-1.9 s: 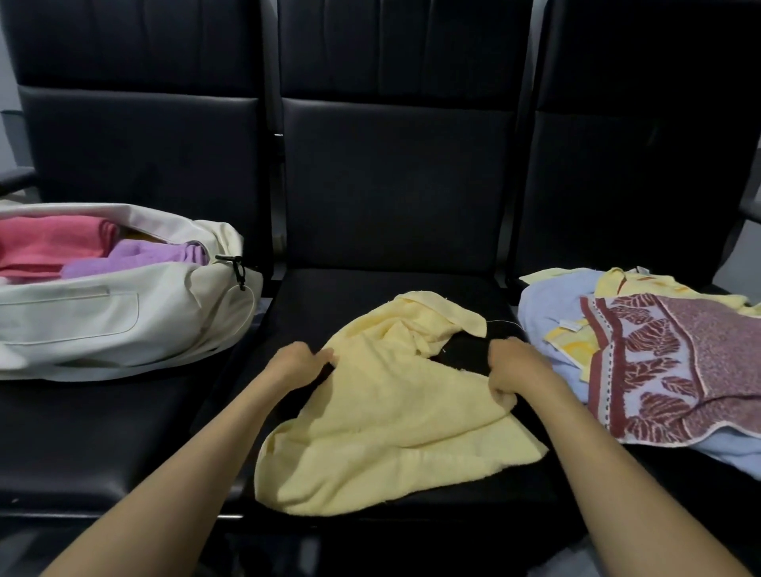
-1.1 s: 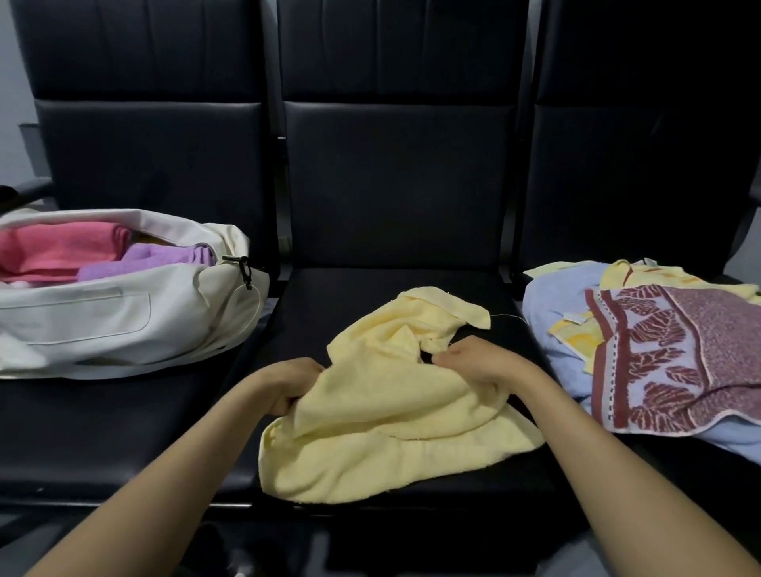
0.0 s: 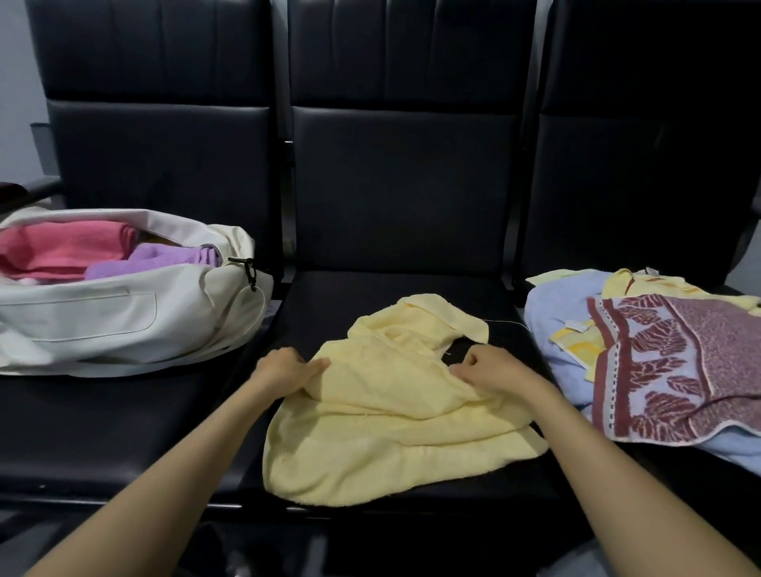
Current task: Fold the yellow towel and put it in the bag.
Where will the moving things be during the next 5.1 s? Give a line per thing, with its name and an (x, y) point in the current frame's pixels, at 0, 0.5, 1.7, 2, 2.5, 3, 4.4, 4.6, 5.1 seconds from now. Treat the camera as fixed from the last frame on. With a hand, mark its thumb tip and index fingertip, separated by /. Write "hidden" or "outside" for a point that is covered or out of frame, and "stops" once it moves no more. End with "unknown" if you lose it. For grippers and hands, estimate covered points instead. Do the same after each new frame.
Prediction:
pale yellow towel: (395, 407) (394, 399) (394, 403) (392, 405) (396, 266) (384, 351) (395, 267) (404, 252) (403, 292)
left hand: (329, 357)/(304, 377) (312, 319)/(317, 341) (299, 351)/(294, 346) (282, 341)/(294, 312) (218, 92)/(230, 64) (257, 276)/(252, 280) (194, 96)/(194, 69) (185, 68)/(186, 27) (181, 27)/(178, 33)
right hand: (446, 364)/(470, 374) (470, 306)/(472, 317) (511, 353)/(503, 355) (530, 316)/(521, 314) (616, 117)/(620, 92) (543, 242)/(540, 242) (605, 118)/(600, 78) (632, 62)/(639, 26) (634, 63)/(631, 57)

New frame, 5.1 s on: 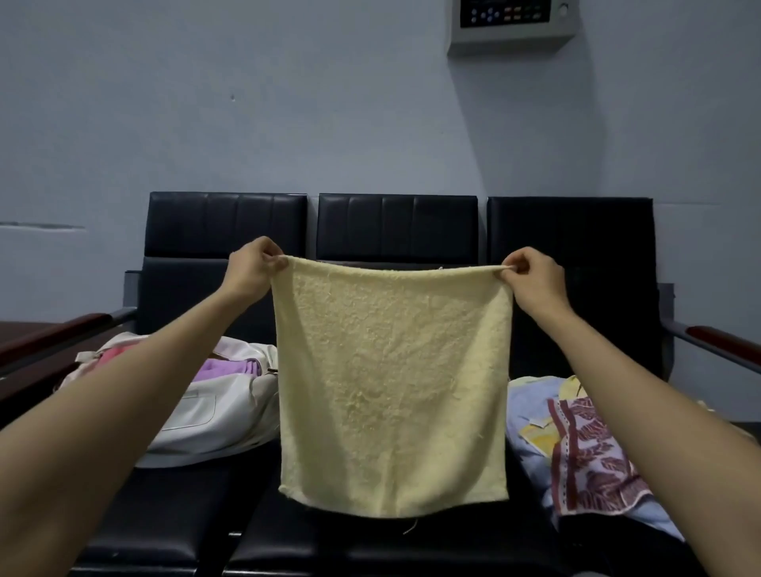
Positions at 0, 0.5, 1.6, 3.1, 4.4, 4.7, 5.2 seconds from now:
pale yellow towel: (395, 387) (383, 346) (399, 348) (403, 452) (392, 458) (401, 470) (421, 476)
left hand: (286, 254)/(281, 254) (273, 259)/(278, 242) (322, 285)/(314, 276) (321, 476)/(315, 473) (339, 417)/(342, 418) (396, 432)/(391, 411) (418, 447)/(414, 438)
right hand: (503, 267)/(502, 264) (494, 267)/(499, 251) (495, 283)/(494, 287) (495, 471)/(498, 476) (438, 465)/(414, 446) (417, 453)/(405, 450) (437, 443)/(440, 453)

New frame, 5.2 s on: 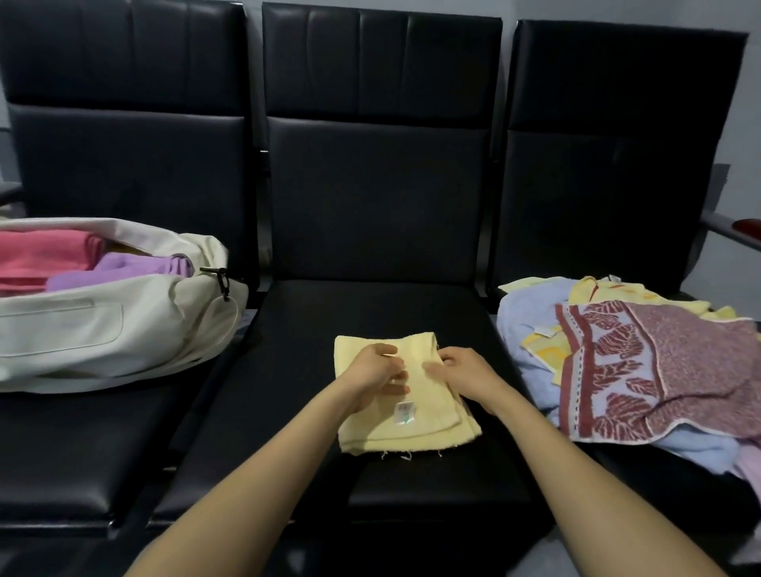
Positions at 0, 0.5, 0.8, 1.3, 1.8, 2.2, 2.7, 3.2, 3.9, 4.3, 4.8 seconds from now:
pale yellow towel: (404, 399) (399, 391) (401, 390) (379, 354) (364, 341) (358, 357) (310, 301) (59, 225) (10, 277) outside (33, 272)
left hand: (402, 367)/(396, 354) (360, 384)/(340, 386) (364, 380)/(359, 377) (338, 365)/(347, 318) (315, 364)/(309, 332) (308, 343)/(290, 348) (260, 321)/(253, 294) outside outside outside/(5, 261) (123, 274)/(138, 268)
right hand: (425, 361)/(429, 372) (418, 376)/(446, 364) (418, 376)/(426, 374) (409, 363)/(403, 314) (400, 353)/(400, 327) (388, 337)/(403, 338) (343, 312)/(354, 287) (99, 227)/(123, 213) (38, 286)/(82, 263) (51, 271)/(46, 274) (226, 271)/(222, 269)

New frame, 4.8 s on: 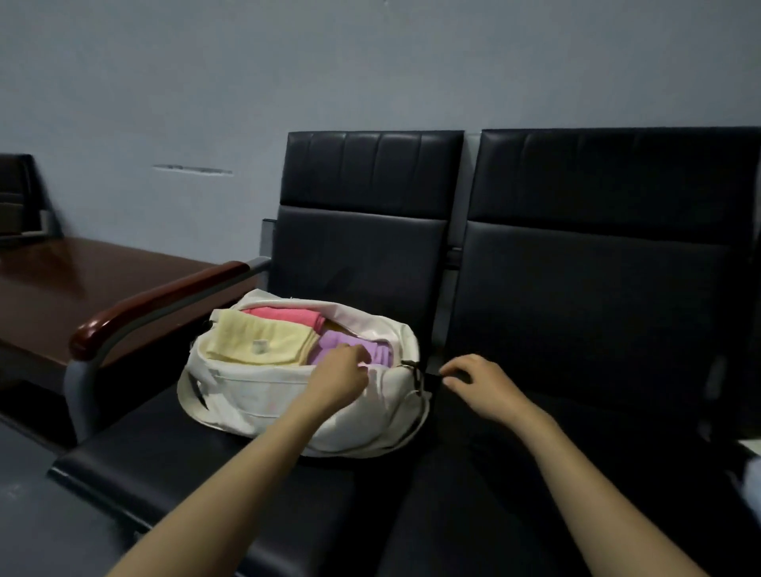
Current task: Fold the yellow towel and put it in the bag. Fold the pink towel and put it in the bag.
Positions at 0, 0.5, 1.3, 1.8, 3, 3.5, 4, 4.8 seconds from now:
pink towel with leaf pattern: outside outside outside outside outside (692, 552) outside outside
left hand: (359, 364)/(367, 358) (749, 523)/(742, 506) outside outside (514, 528)/(494, 497) (548, 520)/(499, 488) (594, 472)/(600, 476) (566, 572)/(535, 552)
right hand: (443, 377)/(436, 373) outside outside outside (678, 493)/(653, 455) (636, 557)/(627, 554) (688, 510)/(671, 505) outside/(684, 569)

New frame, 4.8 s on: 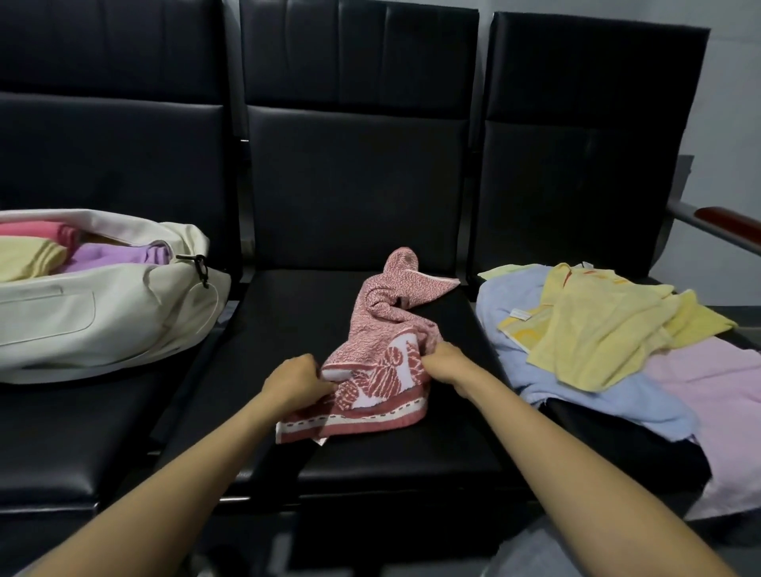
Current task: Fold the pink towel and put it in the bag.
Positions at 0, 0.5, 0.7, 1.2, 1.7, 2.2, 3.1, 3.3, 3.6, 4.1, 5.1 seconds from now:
pink towel with leaf pattern: (378, 351) (370, 334) (367, 336) (370, 353) (376, 350) (368, 347) (363, 364) (361, 364) (364, 359) (350, 381) (370, 366)
left hand: (335, 384)/(315, 380) (341, 359)/(345, 352) (347, 359)/(342, 339) (278, 380)/(276, 364) (328, 410)/(329, 391) (346, 375)/(342, 366) (321, 374)/(282, 373) (319, 355)/(309, 362) (304, 343)/(295, 356) (280, 359)/(269, 336) (347, 413)/(359, 360)
right hand: (403, 363)/(420, 357) (368, 359)/(386, 335) (369, 350)/(384, 329) (445, 339)/(445, 328) (412, 416)/(400, 387) (411, 388)/(408, 387) (418, 350)/(435, 359) (409, 371)/(419, 377) (434, 338)/(439, 334) (419, 352)/(419, 346) (425, 350)/(428, 363)

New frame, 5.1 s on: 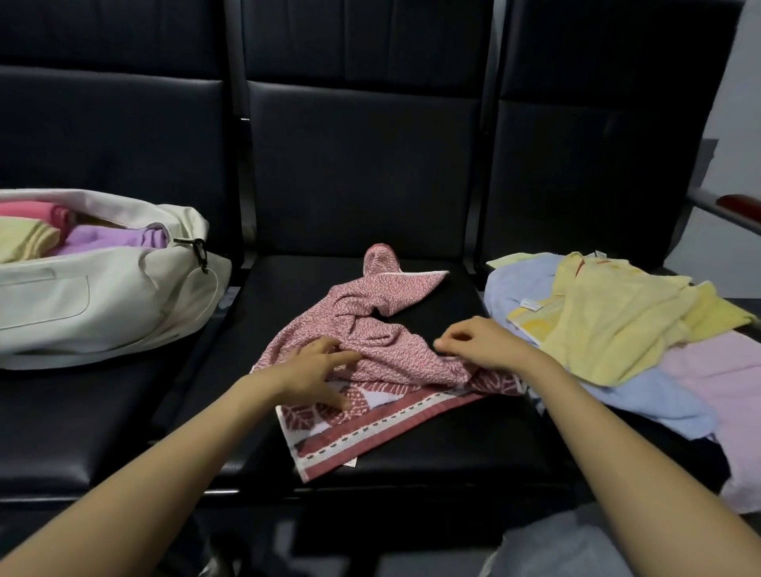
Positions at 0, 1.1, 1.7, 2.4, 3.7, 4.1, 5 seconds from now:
pink towel with leaf pattern: (375, 357) (385, 352) (370, 334) (363, 371) (365, 213) (361, 252) (352, 325)
left hand: (351, 405)/(364, 350) (281, 347)/(256, 353) (228, 261)/(217, 272) (274, 350)/(264, 358) (157, 0)/outside (167, 34)/(194, 19) (194, 150)/(212, 126)
right hand: (433, 341)/(436, 354) (462, 308)/(451, 302) (495, 269)/(485, 257) (442, 368)/(447, 372) (588, 41)/(576, 22) (565, 123)/(550, 75) (542, 266)/(507, 253)

